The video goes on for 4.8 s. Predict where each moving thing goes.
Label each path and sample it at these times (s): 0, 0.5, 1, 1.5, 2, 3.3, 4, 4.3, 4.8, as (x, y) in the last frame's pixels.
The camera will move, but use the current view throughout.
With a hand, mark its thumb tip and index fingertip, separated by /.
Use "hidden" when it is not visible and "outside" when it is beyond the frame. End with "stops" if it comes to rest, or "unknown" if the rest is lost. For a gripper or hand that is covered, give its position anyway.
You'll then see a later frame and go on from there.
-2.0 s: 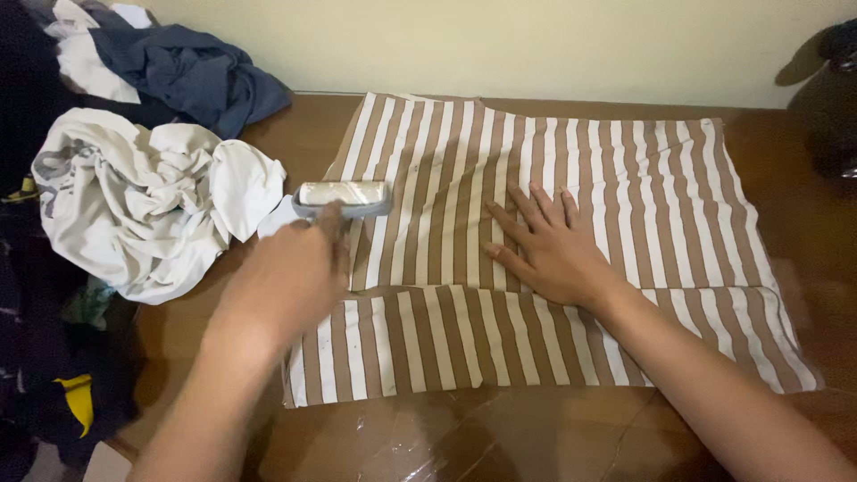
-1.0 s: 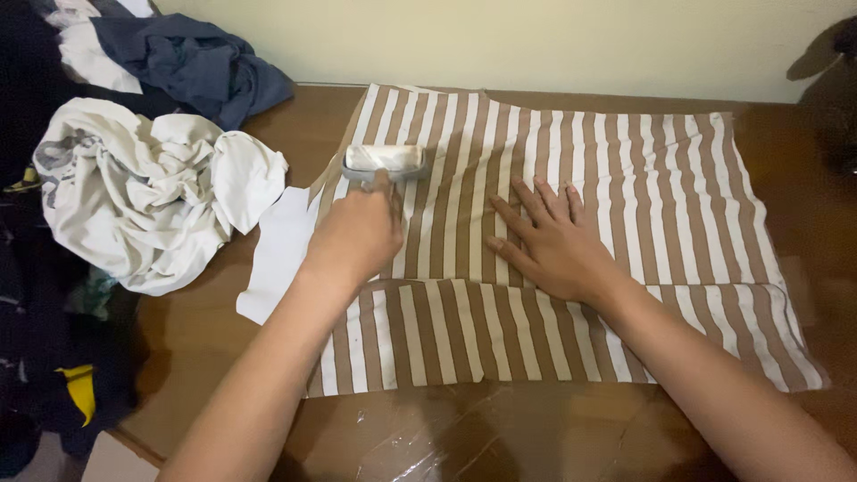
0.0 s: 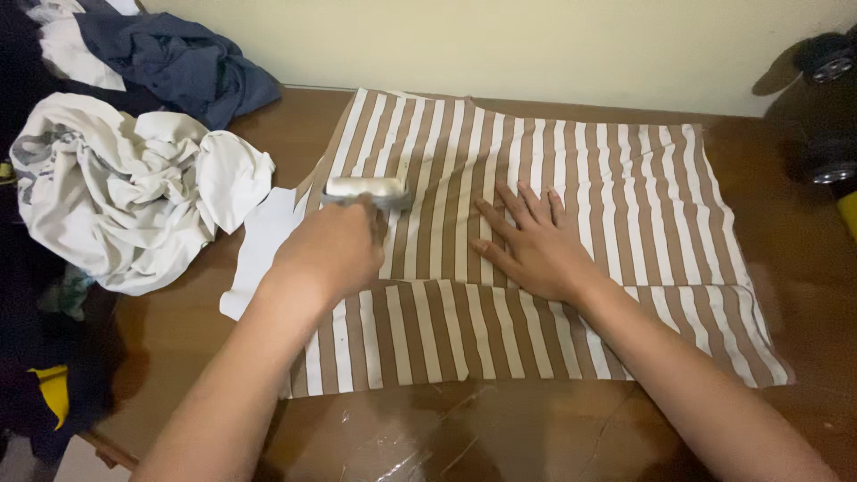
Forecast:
gray-handled lint roller: (366, 197) (365, 208) (415, 190) (421, 171) (418, 163) (451, 226) (452, 179) (457, 173) (455, 199)
left hand: (359, 241)/(362, 212) (360, 257)/(359, 227) (409, 247)/(407, 200) (419, 209)/(424, 204) (413, 207)/(416, 189) (435, 284)/(433, 226) (448, 222)/(452, 224) (452, 216)/(451, 219) (444, 248)/(440, 194)
right hand: (480, 246)/(480, 200) (480, 245)/(482, 198) (523, 233)/(532, 181) (546, 239)/(552, 193) (545, 241)/(550, 193) (543, 242)/(552, 195) (543, 242)/(552, 193) (544, 242)/(553, 192) (547, 239)/(587, 176)

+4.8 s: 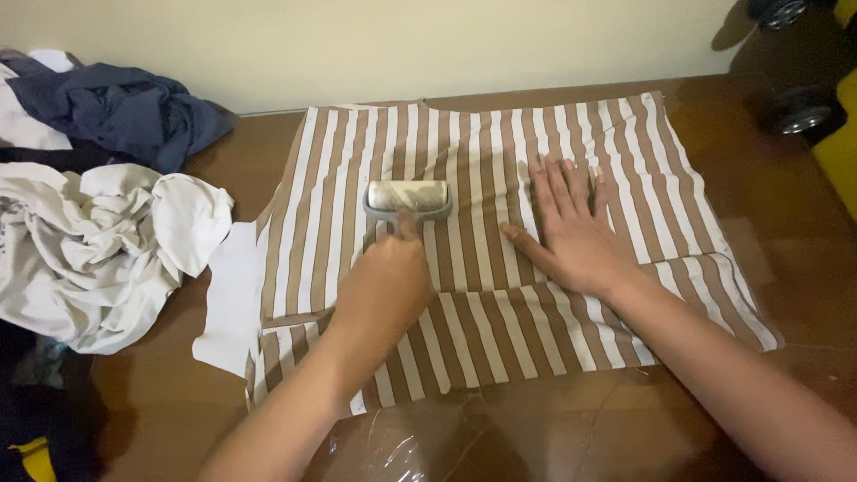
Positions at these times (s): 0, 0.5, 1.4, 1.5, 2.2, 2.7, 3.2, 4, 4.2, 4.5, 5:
gray-handled lint roller: (407, 205) (414, 225) (450, 161) (449, 162) (453, 202) (455, 192) (495, 194) (498, 157) (500, 164) (500, 178) (500, 205)
left hand: (403, 256)/(391, 202) (403, 281)/(398, 232) (456, 214)/(453, 200) (451, 215)/(443, 183) (459, 255)/(444, 215) (451, 235)/(446, 221) (497, 247)/(487, 197) (506, 195)/(497, 191) (509, 202)/(502, 190) (505, 238)/(492, 183) (513, 251)/(496, 207)
right hand: (510, 230)/(541, 161) (572, 210)/(610, 152) (567, 226)/(589, 167) (567, 225)/(590, 168) (565, 225)/(591, 165) (565, 224)/(592, 166) (563, 225)/(595, 161) (569, 225)/(592, 165) stops

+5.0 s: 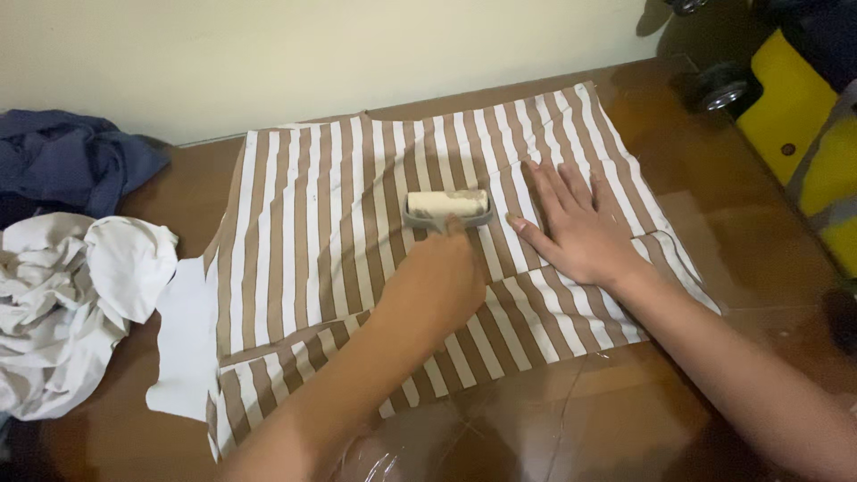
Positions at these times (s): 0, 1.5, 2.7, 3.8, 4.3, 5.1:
gray-handled lint roller: (447, 213) (499, 176) (499, 171) (543, 194) (535, 165) (525, 139)
left hand: (464, 257)/(444, 215) (443, 192)/(419, 159) (437, 192)/(427, 155) (468, 208)/(432, 164) (470, 211)/(432, 158) (472, 215)/(433, 158)
right hand: (521, 225)/(537, 163) (524, 222)/(526, 184) (520, 197)/(524, 189) (571, 221)/(574, 207) (561, 189)/(558, 181) (536, 159)/(540, 156)

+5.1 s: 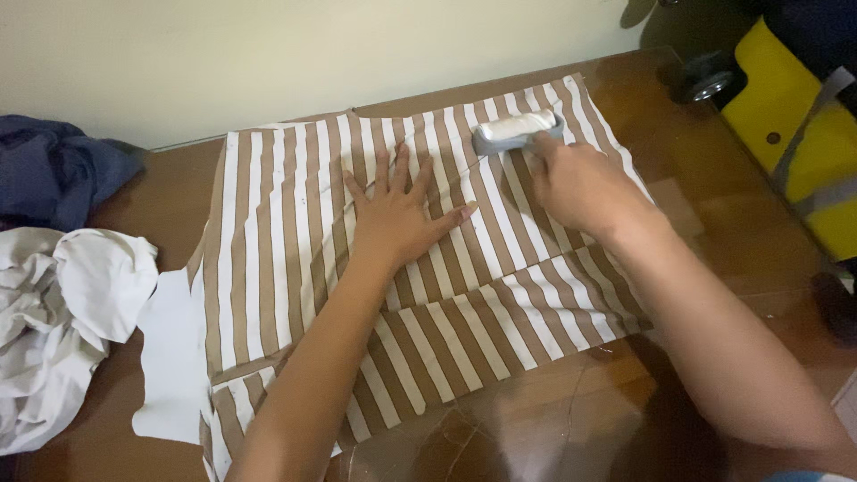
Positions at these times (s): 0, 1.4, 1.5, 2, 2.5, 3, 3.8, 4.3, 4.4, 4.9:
gray-handled lint roller: (520, 135) (595, 186) (600, 181) (577, 154) (565, 126) (566, 126) (595, 166) (594, 125) (599, 134) (599, 125)
left hand: (468, 213)/(425, 157) (525, 240)/(472, 158) (534, 232)/(485, 153) (551, 223)/(501, 161) (553, 223)/(501, 162) (552, 222)/(500, 161) (551, 223)/(514, 163) (548, 220)/(521, 169) stops
right hand: (532, 155)/(535, 152) (625, 220)/(619, 189) (633, 219)/(632, 192) (609, 175)/(594, 166) (585, 145)/(579, 133) (588, 147)/(583, 142) (635, 190)/(630, 183) (615, 148)/(615, 139) (622, 150)/(619, 145) (619, 141)/(620, 129)

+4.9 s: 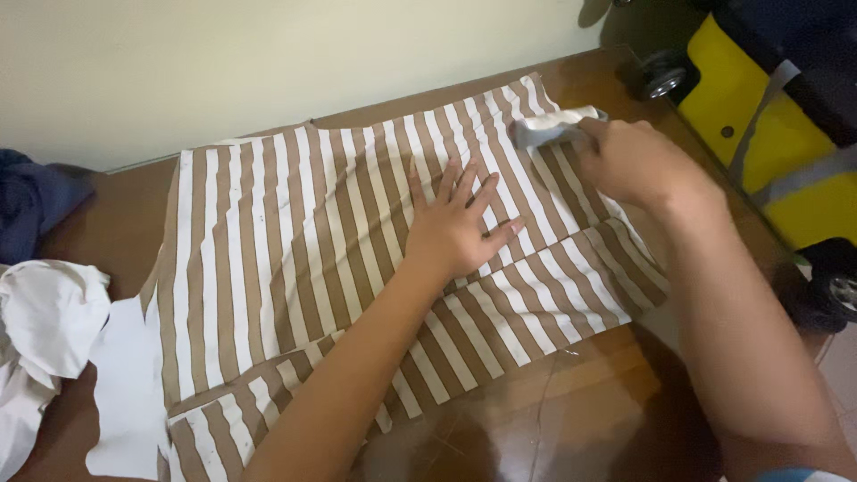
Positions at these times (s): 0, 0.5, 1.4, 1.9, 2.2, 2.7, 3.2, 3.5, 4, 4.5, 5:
gray-handled lint roller: (561, 127) (549, 110) (526, 75) (540, 97) (541, 98) (503, 107) (492, 82) (493, 79) (506, 107) (518, 174) (515, 188)
left hand: (517, 227)/(491, 176) (519, 226)/(490, 176) (521, 226)/(491, 178) (520, 223)/(490, 174) (518, 222)/(489, 174) (518, 223)/(492, 175) (519, 219)/(492, 173) (520, 220)/(492, 172) (518, 218)/(490, 173) (424, 116)/(414, 100) (409, 104)/(404, 111)
right hand: (580, 142)/(581, 130) (572, 123)/(572, 109) (543, 84)/(545, 84) (559, 108)/(557, 102) (555, 113)/(557, 108) (525, 109)/(522, 96) (509, 90)/(513, 89) (506, 85)/(505, 82) (529, 109)/(527, 96) (569, 192)/(548, 165) (534, 142)/(523, 127)

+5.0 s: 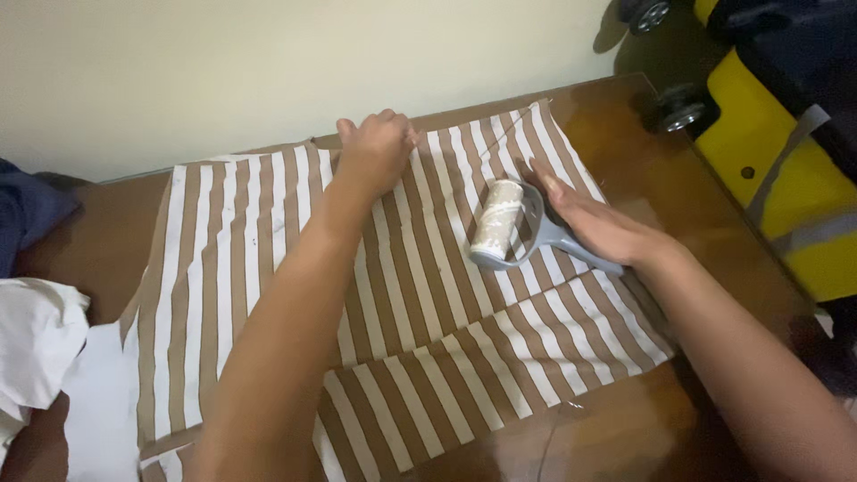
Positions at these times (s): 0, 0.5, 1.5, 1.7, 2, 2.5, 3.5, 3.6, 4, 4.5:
left hand: (411, 135)/(406, 142) (407, 137)/(394, 137) (396, 108)/(389, 110) (309, 146)/(293, 145) (294, 164)/(284, 166) (274, 150)/(267, 154) (189, 167)/(184, 168) (185, 168)/(189, 169) (275, 150)/(277, 140) (397, 130)/(385, 131)
right hand: (543, 188)/(530, 166) (542, 205)/(532, 173) (538, 199)/(523, 172) (525, 194)/(521, 162) (380, 309)/(375, 241) (376, 337)/(365, 268) (378, 343)/(367, 274) (378, 343)/(366, 273) (377, 336)/(368, 268) (387, 277)/(409, 214)

